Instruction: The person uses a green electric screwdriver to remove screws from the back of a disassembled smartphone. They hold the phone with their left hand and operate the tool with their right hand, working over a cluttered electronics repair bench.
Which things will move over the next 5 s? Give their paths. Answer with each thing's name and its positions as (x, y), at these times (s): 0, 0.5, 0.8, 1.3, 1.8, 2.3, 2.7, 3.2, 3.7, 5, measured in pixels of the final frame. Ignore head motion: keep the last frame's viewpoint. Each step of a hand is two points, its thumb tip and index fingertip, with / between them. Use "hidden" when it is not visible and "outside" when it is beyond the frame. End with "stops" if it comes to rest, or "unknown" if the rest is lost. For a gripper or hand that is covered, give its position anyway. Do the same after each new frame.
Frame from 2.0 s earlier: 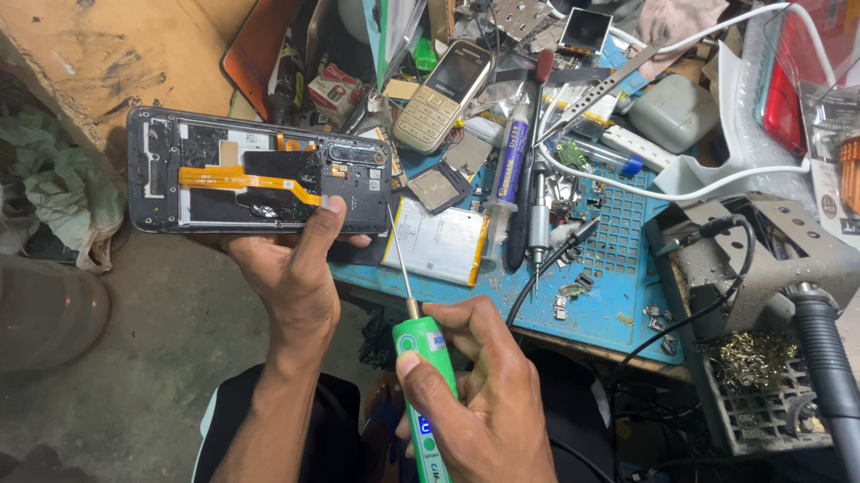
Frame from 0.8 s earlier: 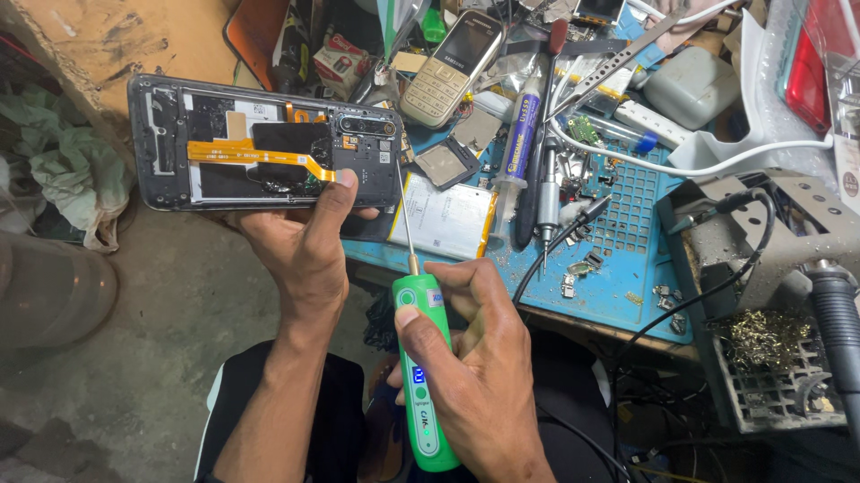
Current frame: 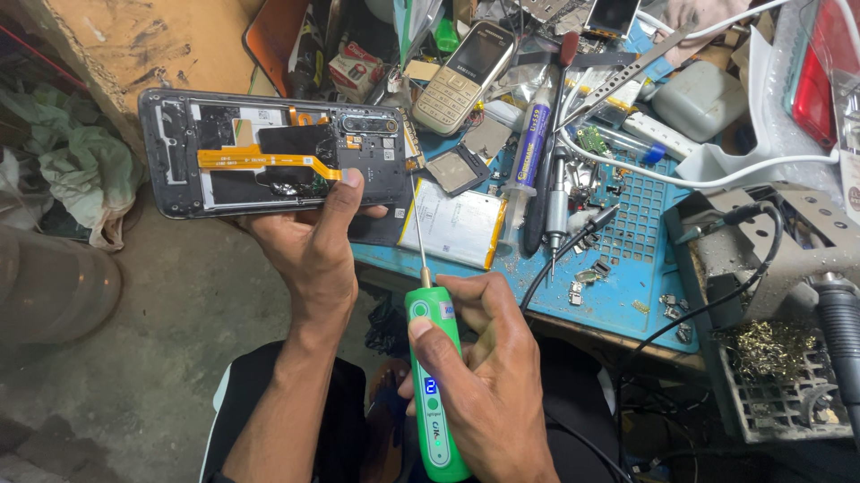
opened smartphone with orange flex cable: (273, 154) (272, 157) (272, 156) (273, 157) (271, 159) (267, 159) (272, 151) (250, 106) (253, 120) (268, 132)
green electric screwdriver: (435, 382) (431, 389) (431, 387) (428, 380) (427, 380) (425, 374) (424, 336) (426, 310) (418, 290) (442, 342)
left hand: (352, 172)/(336, 154) (351, 171)/(331, 150) (353, 174)/(335, 153) (352, 176)/(339, 161) (350, 175)/(334, 158) (349, 173)/(325, 151) (350, 167)/(332, 150) (343, 137)/(328, 120) (329, 145)/(311, 118) (341, 156)/(334, 143)
right hand: (419, 324)/(433, 285) (408, 330)/(428, 294) (411, 329)/(429, 287) (407, 320)/(426, 279) (408, 322)/(426, 281) (404, 317)/(424, 273) (405, 277)/(425, 243) (403, 267)/(431, 223) (395, 236)/(431, 197) (415, 290)/(432, 246)

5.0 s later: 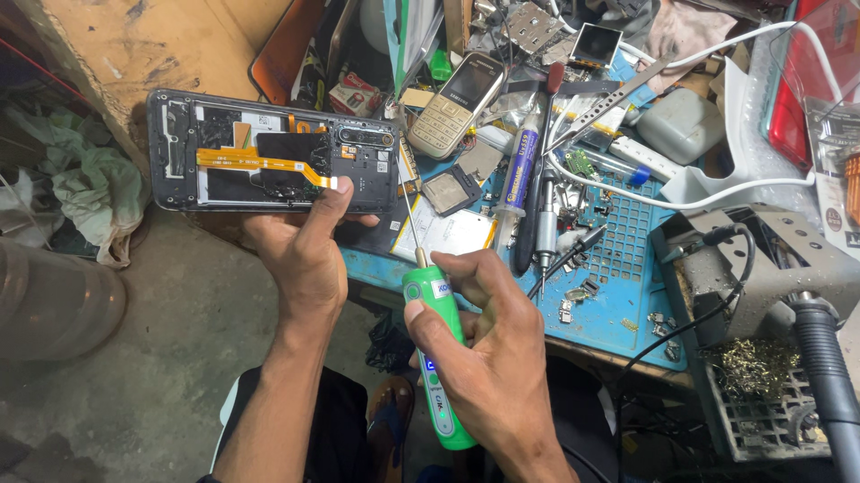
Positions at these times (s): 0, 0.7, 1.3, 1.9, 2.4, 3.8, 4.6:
opened smartphone with orange flex cable: (274, 157) (275, 157) (277, 157) (281, 158) (279, 158) (337, 159) (362, 152)
green electric screwdriver: (438, 357) (435, 352) (435, 352) (435, 349) (439, 351) (433, 348) (443, 317)
left hand: (342, 179)/(336, 166) (343, 181)/(324, 158) (346, 184)/(333, 164) (348, 188)/(334, 167) (344, 185)/(333, 166) (378, 189)/(383, 183) (371, 184)/(374, 205)
right hand: (411, 306)/(429, 264) (411, 299)/(426, 262) (411, 298)/(429, 258) (414, 296)/(431, 257) (421, 300)/(438, 254) (420, 299)/(433, 228) (456, 253)/(458, 198)

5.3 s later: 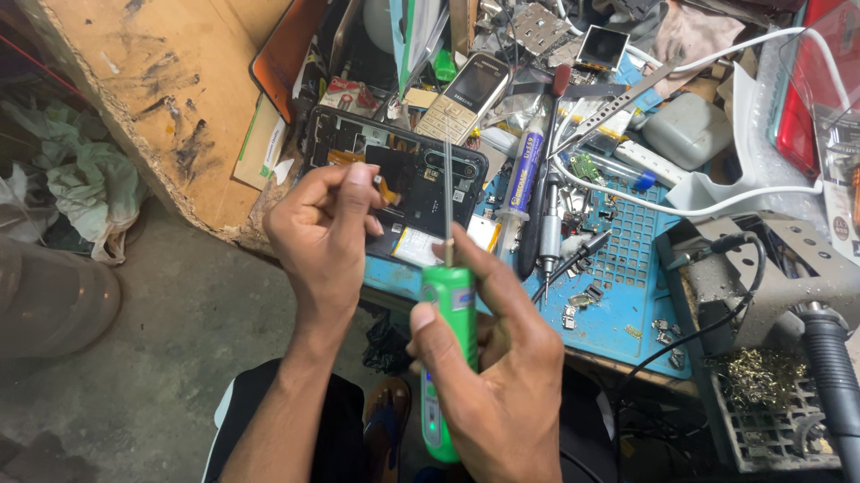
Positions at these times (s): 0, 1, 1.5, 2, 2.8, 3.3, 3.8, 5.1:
opened smartphone with orange flex cable: (392, 172) (392, 172) (392, 172) (392, 172) (392, 172) (392, 172) (392, 172) (376, 190)
green electric screwdriver: (447, 362) (445, 376) (445, 400) (446, 375) (416, 356) (420, 356) (421, 359) (466, 299)
left hand: (361, 167)/(376, 172) (342, 174)/(350, 185) (330, 173)/(341, 185) (283, 166)/(310, 187) (318, 184)/(347, 221) (297, 205)/(310, 214) (350, 188)/(320, 181) (303, 174)/(269, 146)
right hand: (423, 313)/(449, 233) (401, 355)/(407, 271) (396, 366)/(388, 295) (423, 324)/(420, 260) (394, 307)/(412, 235) (405, 303)/(420, 241) (404, 304)/(419, 243) (448, 239)/(477, 181)

